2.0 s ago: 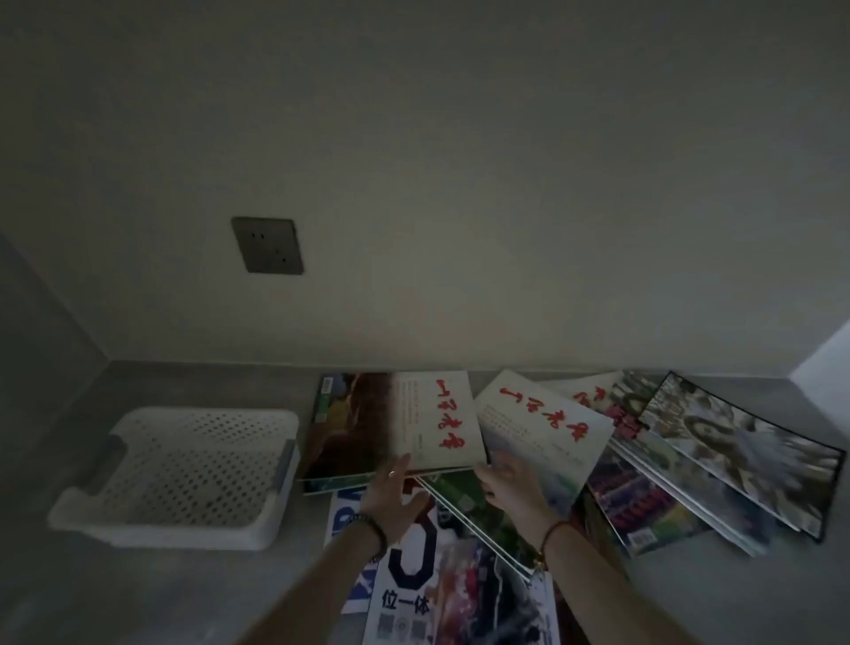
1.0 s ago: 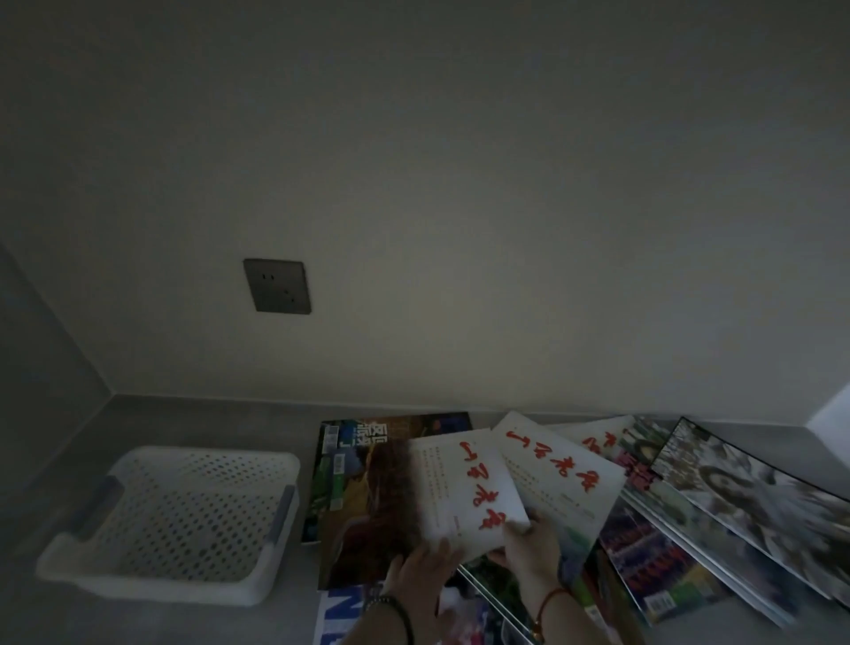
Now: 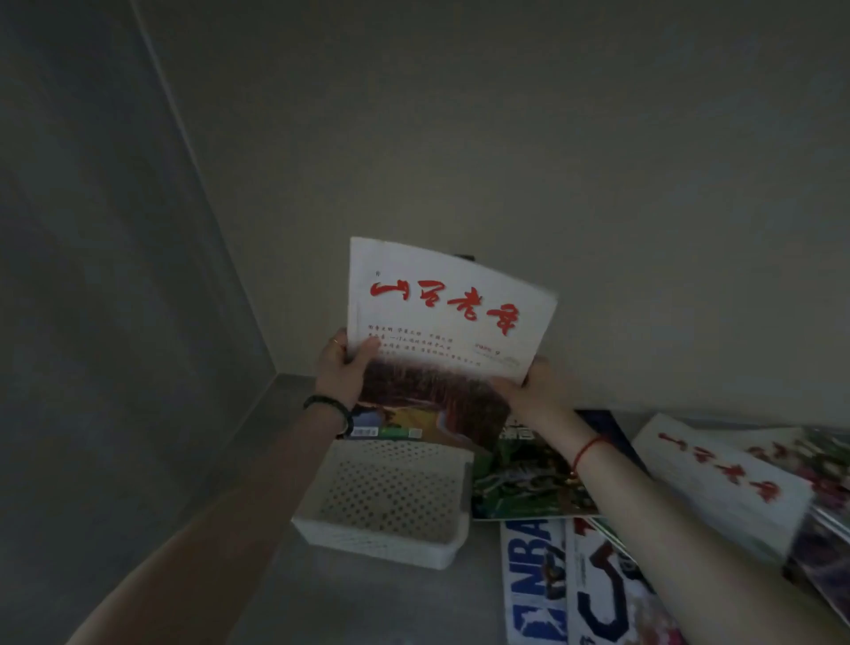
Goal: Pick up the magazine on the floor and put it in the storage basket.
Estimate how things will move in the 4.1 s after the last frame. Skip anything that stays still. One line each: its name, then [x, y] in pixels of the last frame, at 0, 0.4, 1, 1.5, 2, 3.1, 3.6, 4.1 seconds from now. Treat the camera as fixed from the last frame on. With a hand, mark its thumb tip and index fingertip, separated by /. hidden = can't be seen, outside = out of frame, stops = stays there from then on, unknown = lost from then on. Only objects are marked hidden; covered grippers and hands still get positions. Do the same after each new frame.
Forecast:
white and brown magazine with red title: [438, 348] [381, 378] [394, 409] [390, 438] [389, 450] stops
dark blue and green basketball magazine: [538, 468] [538, 468] [538, 468] [538, 468] [538, 468] [567, 461] [644, 423] [548, 491]
left hand: [376, 339]/[374, 333] [335, 362]/[335, 355] [354, 408]/[349, 392] [353, 429]/[346, 407] [417, 410]/[405, 380] [554, 519]/[552, 476] [620, 469]/[596, 435] [480, 420]/[492, 420]
right hand: [489, 375]/[489, 356] [433, 384]/[432, 369] [448, 425]/[451, 403] [448, 444]/[453, 428] [530, 450]/[535, 434] [636, 486]/[630, 476] [683, 402]/[678, 399] [698, 592]/[662, 569]

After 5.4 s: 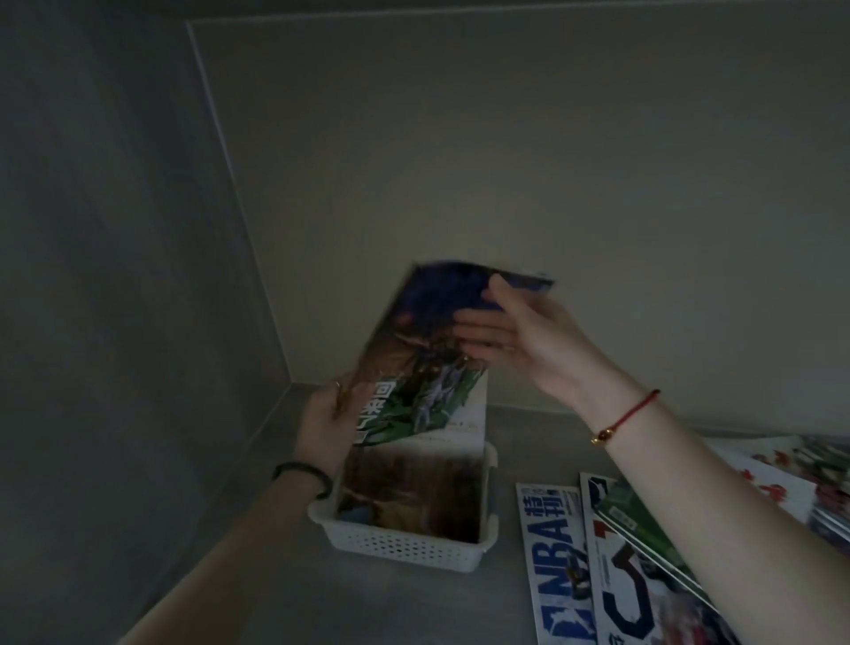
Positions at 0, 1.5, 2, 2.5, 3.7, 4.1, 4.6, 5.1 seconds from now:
dark blue and green basketball magazine: [432, 352] [417, 458] [417, 458] [417, 458] [417, 458] [417, 458] hidden hidden
white and green magazine with red title: [711, 512] [711, 512] [702, 517] [695, 522] [485, 350] [412, 420] [419, 448] [405, 447]
left hand: [365, 379]/[363, 410] [406, 423]/[397, 404] [613, 486]/[598, 475] [642, 509]/[620, 488] [422, 382]/[415, 364] [371, 442]/[359, 421] [377, 458]/[369, 428] [503, 446]/[485, 410]
right hand: [478, 285]/[472, 298] [521, 455]/[521, 438] [770, 567]/[785, 581] [763, 566]/[768, 585] [557, 410]/[551, 406] [483, 444]/[470, 438] [474, 471]/[476, 447] [614, 479]/[614, 461]

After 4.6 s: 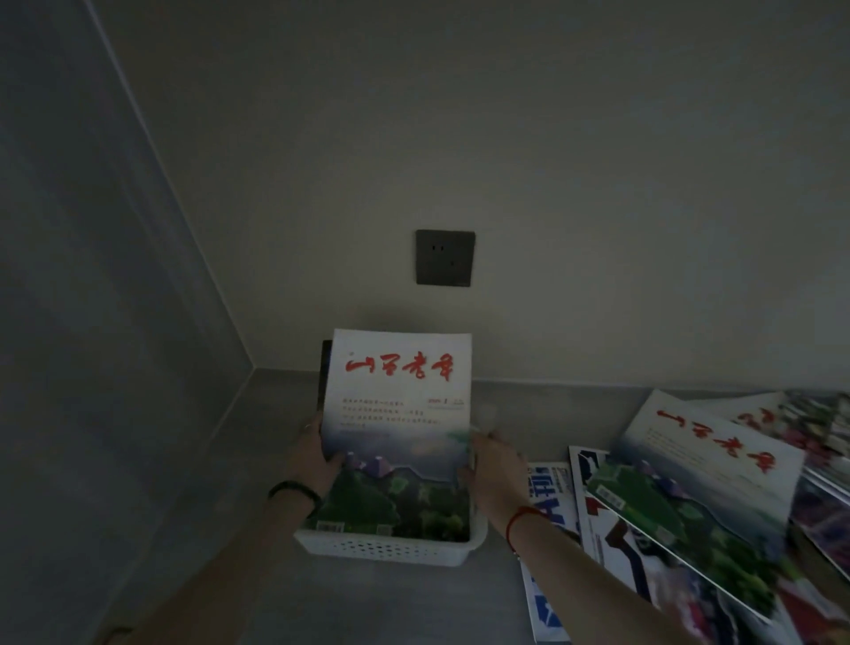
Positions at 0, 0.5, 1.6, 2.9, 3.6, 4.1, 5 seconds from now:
white and green magazine with red title: [701, 492] [701, 492] [730, 522] [383, 415] [392, 434] [385, 431] [385, 431]
NBA magazine with large 3: [651, 565] [651, 565] [651, 565] [651, 565] [651, 565] [651, 565] outside
left hand: [349, 454]/[339, 420] [488, 432]/[467, 392] [662, 503]/[663, 520] [324, 416]/[318, 410] [324, 404]/[319, 395] [551, 463]/[553, 463] [598, 546]/[605, 555]
right hand: [459, 459]/[459, 431] [609, 458]/[608, 438] [807, 527]/[807, 535] [462, 423]/[452, 448] [468, 429]/[460, 427] [673, 505]/[678, 490] [769, 603]/[772, 599]

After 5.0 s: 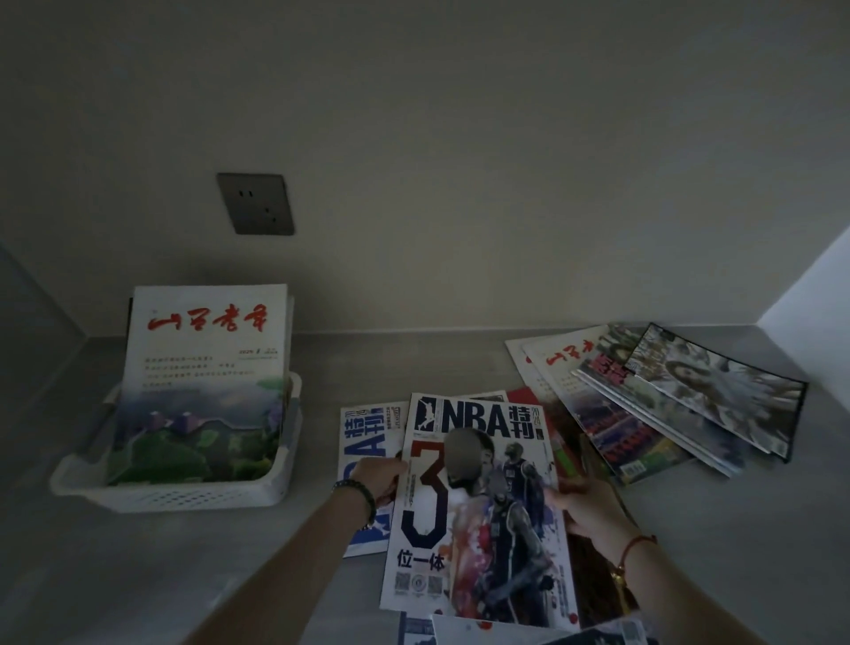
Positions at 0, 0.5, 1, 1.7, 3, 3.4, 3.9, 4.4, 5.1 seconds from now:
NBA magazine with large 3: [481, 505] [462, 432] [222, 278] [190, 381] [203, 387] [184, 330] [190, 344] [207, 342] [211, 377]
left hand: [406, 470]/[406, 476] [388, 418]/[388, 398] [130, 280]/[118, 254] [126, 376]/[127, 360] [141, 336]/[153, 341] [106, 312]/[111, 301] [119, 323]/[117, 304] [149, 345]/[151, 332] [151, 368]/[154, 351]
right hand: [540, 497]/[542, 493] [531, 429]/[535, 434] [315, 297]/[323, 296] [265, 372]/[273, 388] [269, 353]/[267, 350] [256, 325]/[259, 308] [246, 345]/[259, 309] [260, 372]/[260, 349] [266, 374]/[269, 366]

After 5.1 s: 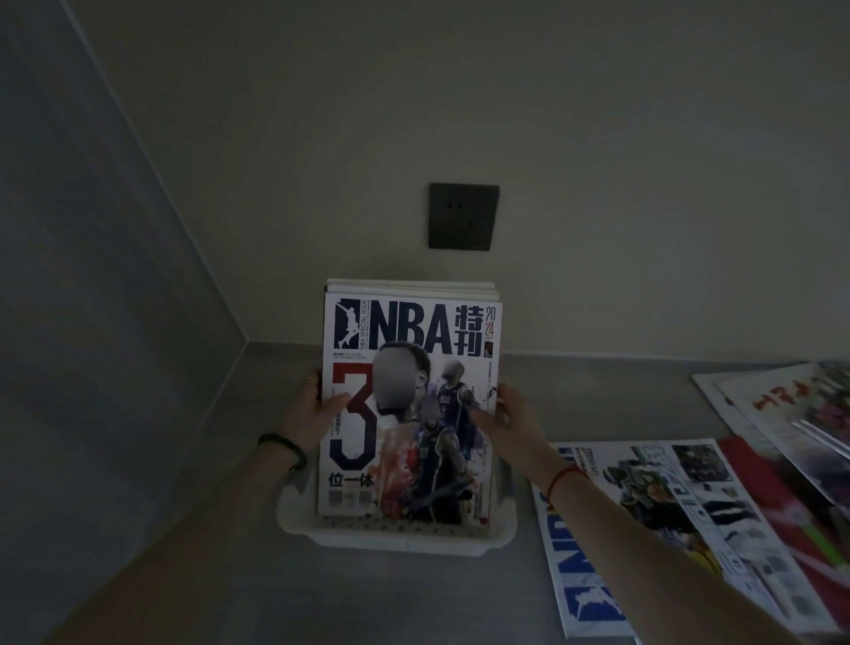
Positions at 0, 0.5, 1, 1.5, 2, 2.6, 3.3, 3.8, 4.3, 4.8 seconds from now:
NBA magazine with large 3: [409, 406] [405, 420] [396, 417] [396, 417] [396, 417] [396, 417] [396, 417] hidden hidden hidden
white NBA magazine with blue title: [671, 532] [671, 532] [671, 532] [680, 539] [732, 541] outside [385, 368] [403, 421] [420, 437] [420, 437]
white and pink magazine with red title: [784, 512] [784, 512] [784, 512] [784, 512] [784, 512] [784, 512] [784, 512] [784, 512] [784, 512] [715, 544]
left hand: [350, 392]/[346, 373] [355, 397]/[342, 367] [565, 435]/[543, 382] [602, 536]/[550, 508] [623, 497]/[623, 449] [706, 270]/[792, 205] [322, 365]/[310, 349] [337, 411]/[331, 408] [501, 427]/[497, 394] [672, 598]/[605, 562]
right hand: [467, 408]/[470, 398] [465, 421]/[469, 401] [674, 468]/[689, 445] [767, 544]/[766, 538] [811, 579]/[795, 577] [774, 390]/[806, 368] [438, 349]/[439, 344] [462, 413]/[468, 390] [621, 432]/[635, 397] [833, 620]/[834, 559]

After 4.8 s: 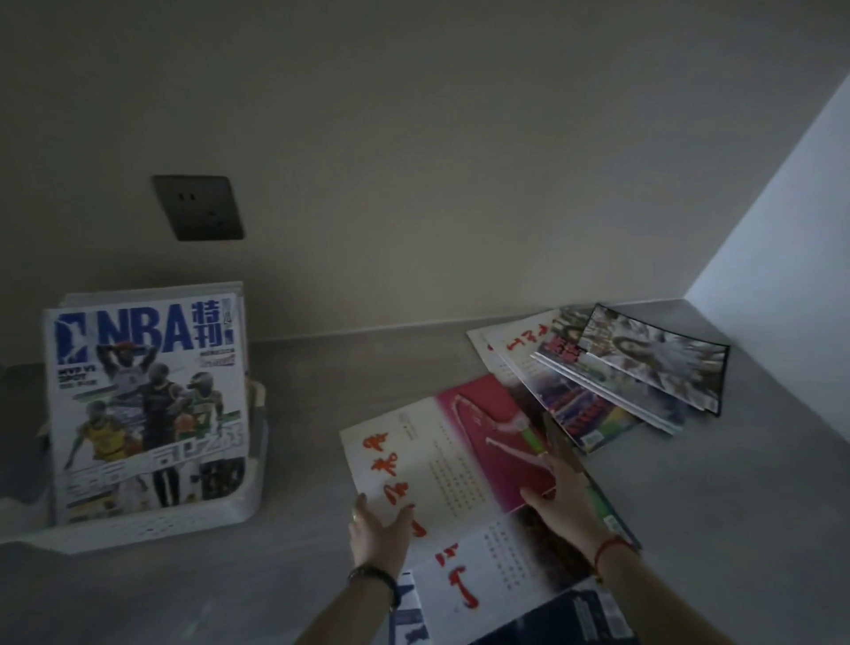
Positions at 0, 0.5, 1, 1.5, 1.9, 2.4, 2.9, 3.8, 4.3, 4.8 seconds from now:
white and pink magazine with red title: [454, 459] [472, 416] [398, 345] [160, 284] [130, 368] [157, 405] [142, 405] stops
white and brown magazine with red title: [518, 565] [518, 565] [518, 565] [518, 565] [518, 565] [518, 565] [518, 565] [504, 523] [492, 486] [308, 393]
left hand: [409, 508]/[373, 497] [387, 434]/[395, 421] [276, 276]/[261, 253] [27, 311]/[22, 308] [15, 379]/[17, 378] [53, 420]/[48, 412] [228, 390]/[233, 374] [519, 614]/[525, 544] [430, 524]/[463, 506] [251, 311]/[257, 282]
right hand: [519, 491]/[527, 447] [506, 461]/[516, 404] [461, 330]/[460, 327] [251, 315]/[252, 302] [217, 384]/[196, 383] [231, 411]/[246, 398] [397, 400]/[405, 383] [516, 526]/[513, 469] [501, 472]/[508, 424] [373, 396]/[352, 392]

